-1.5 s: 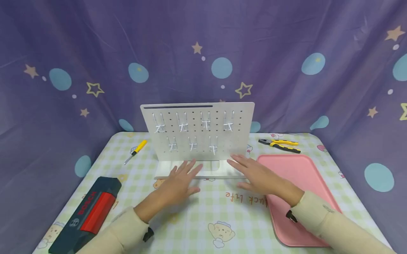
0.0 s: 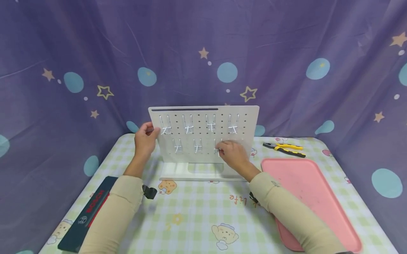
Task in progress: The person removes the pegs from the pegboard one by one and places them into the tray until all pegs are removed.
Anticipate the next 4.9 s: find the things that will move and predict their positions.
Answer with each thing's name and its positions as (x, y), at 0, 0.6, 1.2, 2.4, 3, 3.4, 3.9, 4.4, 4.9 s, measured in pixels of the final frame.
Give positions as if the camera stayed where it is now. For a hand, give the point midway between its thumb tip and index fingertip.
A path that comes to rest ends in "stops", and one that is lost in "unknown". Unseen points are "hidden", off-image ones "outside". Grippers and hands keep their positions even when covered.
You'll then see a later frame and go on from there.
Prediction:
white wire peg hook: (218, 148) (218, 147) (218, 147) (260, 160) (272, 170) stops
right hand: (214, 149) (214, 149) (214, 150) (256, 162) (268, 171) (269, 172) (269, 172) (271, 154) (237, 151)

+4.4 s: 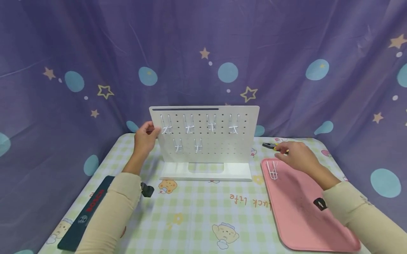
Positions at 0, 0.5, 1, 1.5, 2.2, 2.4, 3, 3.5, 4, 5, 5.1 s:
white wire peg hook: (198, 146) (198, 146) (198, 146) (198, 146) (197, 146) (198, 145) (201, 146) (219, 152) (249, 154) (288, 160) (288, 164)
right hand: (271, 154) (238, 150) (209, 148) (195, 148) (194, 146) (194, 146) (196, 148) (214, 153) (243, 156) (283, 162) (282, 164)

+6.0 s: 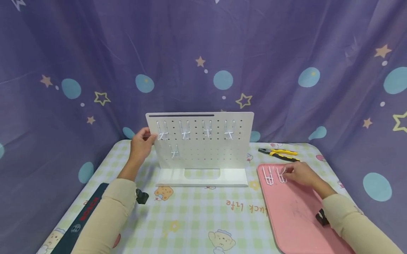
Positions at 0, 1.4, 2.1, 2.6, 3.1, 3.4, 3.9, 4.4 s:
white wire peg hook: (174, 151) (174, 151) (174, 151) (174, 153) (174, 152) (174, 151) (173, 151) (184, 156)
right hand: (278, 175) (218, 159) (180, 158) (169, 155) (170, 154) (168, 153) (168, 154) (178, 158)

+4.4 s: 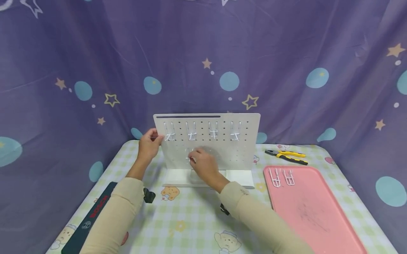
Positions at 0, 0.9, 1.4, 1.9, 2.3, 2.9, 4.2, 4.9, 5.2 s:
white wire peg hook: (190, 157) (231, 162) (263, 159) (290, 156) (302, 165) (301, 176) stops
right hand: (184, 158) (227, 164) (258, 161) (286, 159) (297, 166) (296, 177) (289, 155) (247, 138) (237, 136)

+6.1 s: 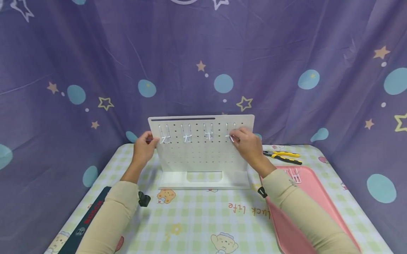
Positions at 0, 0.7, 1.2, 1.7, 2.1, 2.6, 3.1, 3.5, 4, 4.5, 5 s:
white wire peg hook: (230, 133) (236, 135) (267, 141) (306, 146) (310, 164) (308, 176) stops
right hand: (226, 135) (230, 137) (263, 145) (301, 150) (306, 167) (305, 178) (305, 180) (307, 177) (309, 160) (284, 159) (250, 147)

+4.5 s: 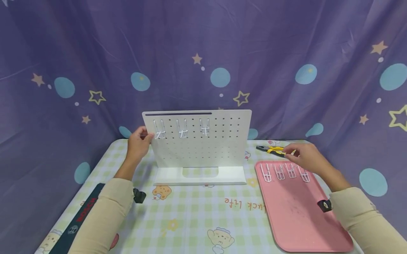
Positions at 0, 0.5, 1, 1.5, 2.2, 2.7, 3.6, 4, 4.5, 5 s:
white wire peg hook: (205, 128) (205, 128) (205, 128) (205, 128) (204, 128) (206, 128) (239, 145) (254, 163) (267, 183) (270, 193)
right hand: (280, 155) (247, 143) (220, 133) (204, 130) (201, 128) (203, 129) (235, 148) (250, 165) (263, 184) (267, 192)

